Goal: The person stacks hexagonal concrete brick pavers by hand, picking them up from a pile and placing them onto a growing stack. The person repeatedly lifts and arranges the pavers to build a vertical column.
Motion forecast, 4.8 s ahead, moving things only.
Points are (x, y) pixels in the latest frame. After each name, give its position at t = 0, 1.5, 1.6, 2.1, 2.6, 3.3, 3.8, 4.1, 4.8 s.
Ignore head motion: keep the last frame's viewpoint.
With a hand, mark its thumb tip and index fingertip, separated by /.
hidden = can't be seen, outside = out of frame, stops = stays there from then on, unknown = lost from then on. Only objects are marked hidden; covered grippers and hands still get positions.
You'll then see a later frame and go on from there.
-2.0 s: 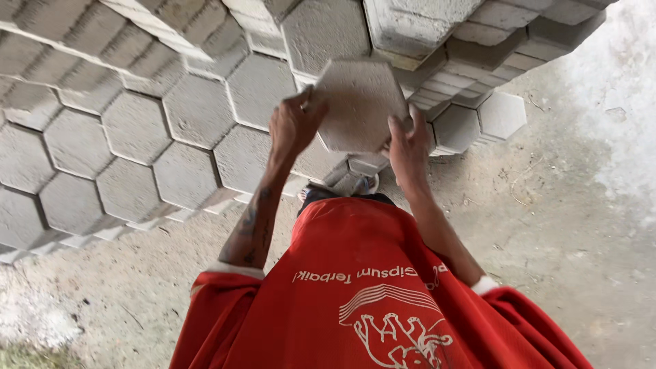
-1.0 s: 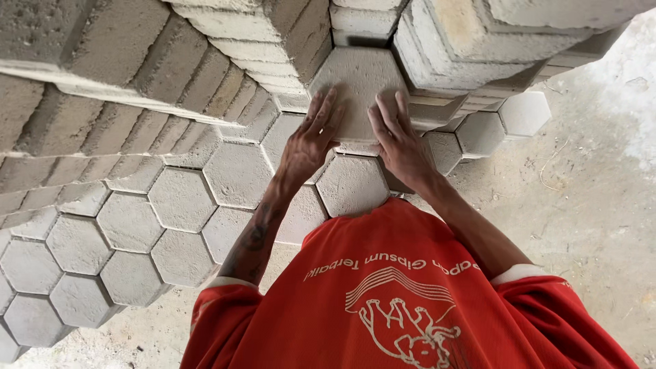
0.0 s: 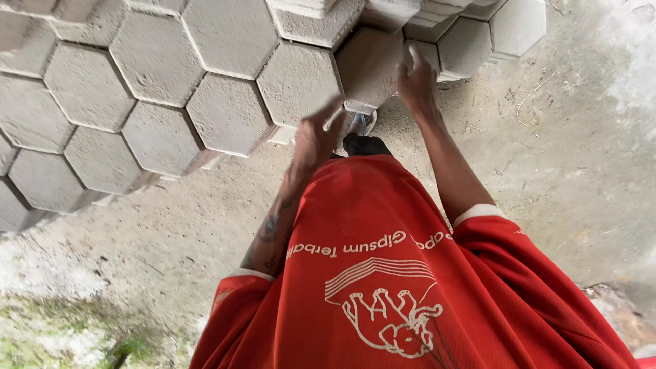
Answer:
hexagonal concrete paver: (369, 67) (394, 127) (398, 130) (335, 5) outside outside outside hidden hidden
left hand: (345, 115)/(340, 94) (376, 140)/(360, 139) (376, 151)/(360, 146) (280, 19)/outside outside outside outside (319, 96)/(300, 69) (367, 114)/(355, 110)
right hand: (400, 61)/(411, 44) (414, 104)/(424, 101) (423, 105)/(434, 102) (406, 28)/outside outside outside outside (374, 52)/(370, 32) (383, 63)/(383, 64)

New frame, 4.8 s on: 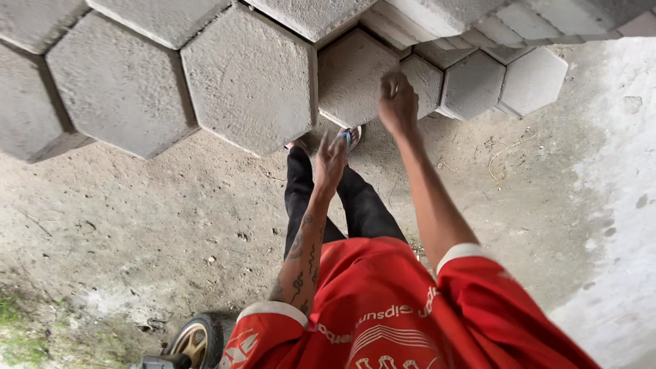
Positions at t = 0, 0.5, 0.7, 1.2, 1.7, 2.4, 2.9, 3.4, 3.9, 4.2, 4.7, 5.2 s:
hexagonal concrete paver: (356, 78) (357, 101) (357, 100) (371, 183) (368, 291) hidden hidden hidden hidden hidden hidden hidden
left hand: (344, 139)/(329, 125) (339, 132)/(321, 121) (340, 134)/(322, 123) (335, 201)/(326, 179) (230, 250)/(209, 166) unknown
right hand: (384, 79)/(383, 79) (395, 102)/(418, 85) (376, 76)/(385, 51) (419, 175)/(415, 160) (522, 300)/(523, 195) unknown

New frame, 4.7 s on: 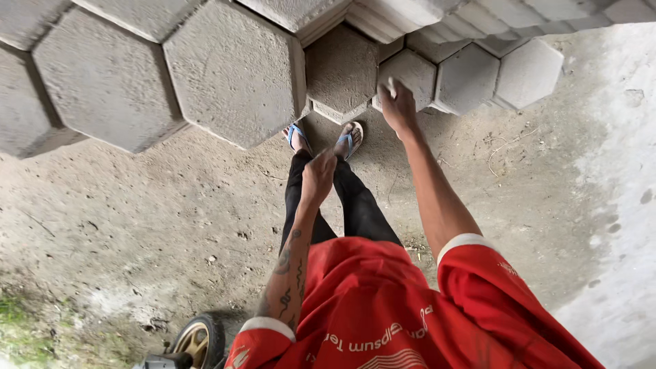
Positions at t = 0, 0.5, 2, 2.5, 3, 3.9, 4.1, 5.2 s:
hexagonal concrete paver: (340, 70) (343, 93) hidden hidden hidden hidden hidden hidden
left hand: (333, 156)/(331, 147) (328, 117)/(311, 110) unknown
right hand: (378, 83)/(389, 78) (356, 126)/(366, 124) unknown

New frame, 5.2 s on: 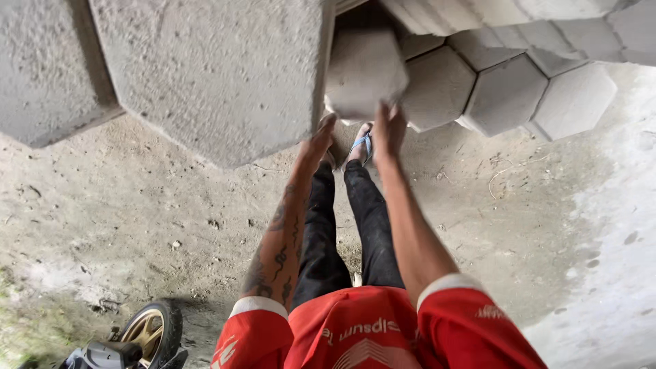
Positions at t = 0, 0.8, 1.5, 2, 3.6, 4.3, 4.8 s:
hexagonal concrete paver: (364, 72) (354, 112) hidden hidden hidden hidden hidden
left hand: (339, 112)/(334, 114) (330, 126)/(328, 132) unknown
right hand: (377, 99)/(383, 101) (375, 114)/(395, 104) unknown

